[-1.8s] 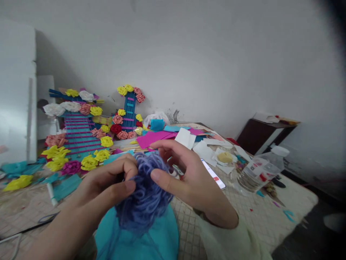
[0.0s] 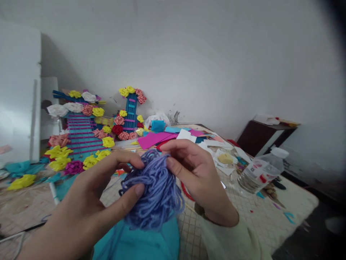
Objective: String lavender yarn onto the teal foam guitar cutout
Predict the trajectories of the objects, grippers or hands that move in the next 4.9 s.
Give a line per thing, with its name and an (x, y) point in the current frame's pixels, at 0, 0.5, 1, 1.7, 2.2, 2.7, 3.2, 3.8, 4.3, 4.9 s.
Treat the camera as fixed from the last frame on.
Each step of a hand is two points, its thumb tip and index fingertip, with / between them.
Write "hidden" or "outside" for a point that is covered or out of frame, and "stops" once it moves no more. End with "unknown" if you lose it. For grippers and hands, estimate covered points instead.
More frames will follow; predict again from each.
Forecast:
lavender yarn bundle: (154, 191) (152, 191) (158, 190) (161, 192) (160, 190) (165, 187) (149, 213) (133, 189) (133, 194) (132, 202)
left hand: (139, 183)/(140, 167) (127, 174)/(127, 187) (143, 181)/(152, 181) (137, 194)/(140, 200) (147, 187)/(154, 190) (136, 197)/(149, 209) (146, 185)/(150, 174) (127, 168)/(126, 165) (132, 170)/(131, 167) (134, 173)/(139, 176)
right hand: (165, 161)/(161, 150) (166, 160)/(161, 150) (164, 161)/(158, 151) (168, 161)/(164, 148) (163, 163)/(157, 152) (172, 155)/(170, 143) (170, 167)/(159, 159) (158, 184)/(162, 176) (157, 189)/(156, 193) (149, 184)/(158, 185)

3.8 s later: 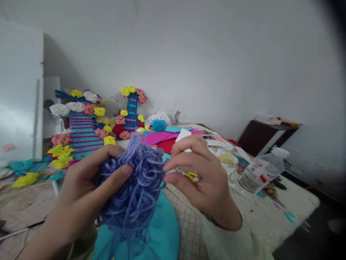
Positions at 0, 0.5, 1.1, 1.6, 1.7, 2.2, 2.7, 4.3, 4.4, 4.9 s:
lavender yarn bundle: (134, 186) (134, 191) (133, 199) (132, 201) (131, 201) (133, 201) (140, 193) (158, 183) (160, 183) (154, 176)
left hand: (129, 167)/(127, 163) (134, 168)/(132, 165) (135, 171)/(140, 174) (129, 170)/(132, 177) (129, 170)/(133, 177) (135, 171)/(139, 176) (117, 168)/(124, 158) (127, 204)/(125, 221) (131, 196)/(128, 216) (149, 172)/(154, 164)
right hand: (159, 182)/(163, 173) (158, 186)/(157, 191) (150, 182)/(158, 183) (155, 180)/(159, 184) (155, 178)/(155, 180) (156, 182)/(160, 182) (165, 165)/(166, 165) (181, 149)/(181, 150) (183, 148)/(183, 150) (171, 158)/(171, 156)

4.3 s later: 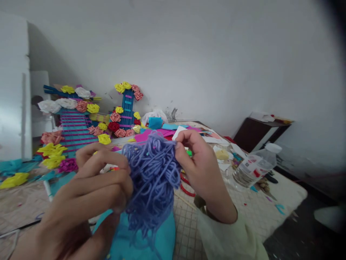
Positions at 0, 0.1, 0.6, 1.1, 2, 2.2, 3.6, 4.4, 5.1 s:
lavender yarn bundle: (151, 181) (154, 180) (148, 173) (147, 168) (142, 181) (145, 185) (135, 164) (138, 175) (146, 171)
left hand: (119, 203)/(116, 220) (123, 194)/(120, 215) (143, 169)/(148, 161) (141, 167)/(142, 169) (138, 167)/(131, 135) (148, 179)/(142, 147) (137, 158)/(138, 145) (141, 157)/(140, 147) (138, 171)/(140, 146)
right hand: (176, 146)/(176, 147) (178, 144)/(178, 147) (166, 155)/(166, 153) (160, 159)/(161, 157) (166, 153)/(168, 152) (166, 150)/(163, 148) (148, 164)/(154, 168) (155, 158)/(152, 166) (162, 151)/(157, 159)

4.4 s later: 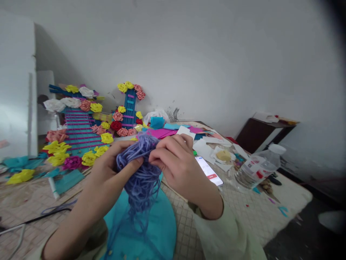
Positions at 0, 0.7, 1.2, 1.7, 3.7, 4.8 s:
lavender yarn bundle: (141, 173) (148, 169) (136, 184) (137, 179) hidden hidden
left hand: (143, 155)/(142, 146) (140, 170)/(142, 145) (133, 152)/(134, 140) (130, 150)/(133, 137) unknown
right hand: (157, 156)/(154, 165) (165, 150)/(159, 158) (161, 157)/(152, 158) (158, 169)/(158, 157) (264, 197)/(228, 214) outside

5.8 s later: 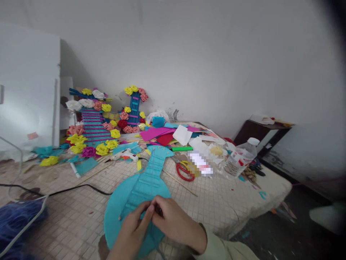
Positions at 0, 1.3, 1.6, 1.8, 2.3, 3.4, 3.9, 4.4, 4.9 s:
lavender yarn strand: (153, 217) (132, 198) (132, 198) (130, 198) (128, 207) (129, 206) (128, 208) (126, 229) (137, 247)
right hand: (152, 215)/(151, 218) (151, 159)/(153, 156) (149, 158)/(152, 154) (143, 171)/(145, 165) (132, 200)/(133, 193) (142, 229)/(132, 234) outside/(137, 255) outside outside

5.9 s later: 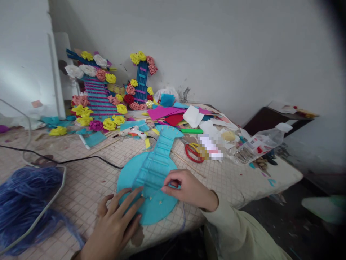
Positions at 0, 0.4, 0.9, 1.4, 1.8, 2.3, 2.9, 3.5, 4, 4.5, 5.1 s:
lavender yarn strand: (164, 189) (164, 175) (161, 168) (160, 168) (161, 167) (164, 155) (164, 154) (162, 155) (163, 153) stops
right hand: (162, 191)/(164, 191) (164, 174)/(166, 176) (161, 167)/(164, 167) (160, 166)/(163, 165) (160, 165)/(165, 163) (166, 152)/(168, 151) (165, 151)/(167, 151) (162, 152)/(165, 152) (163, 150)/(166, 151) (164, 150)/(167, 150) (164, 148)/(167, 148)

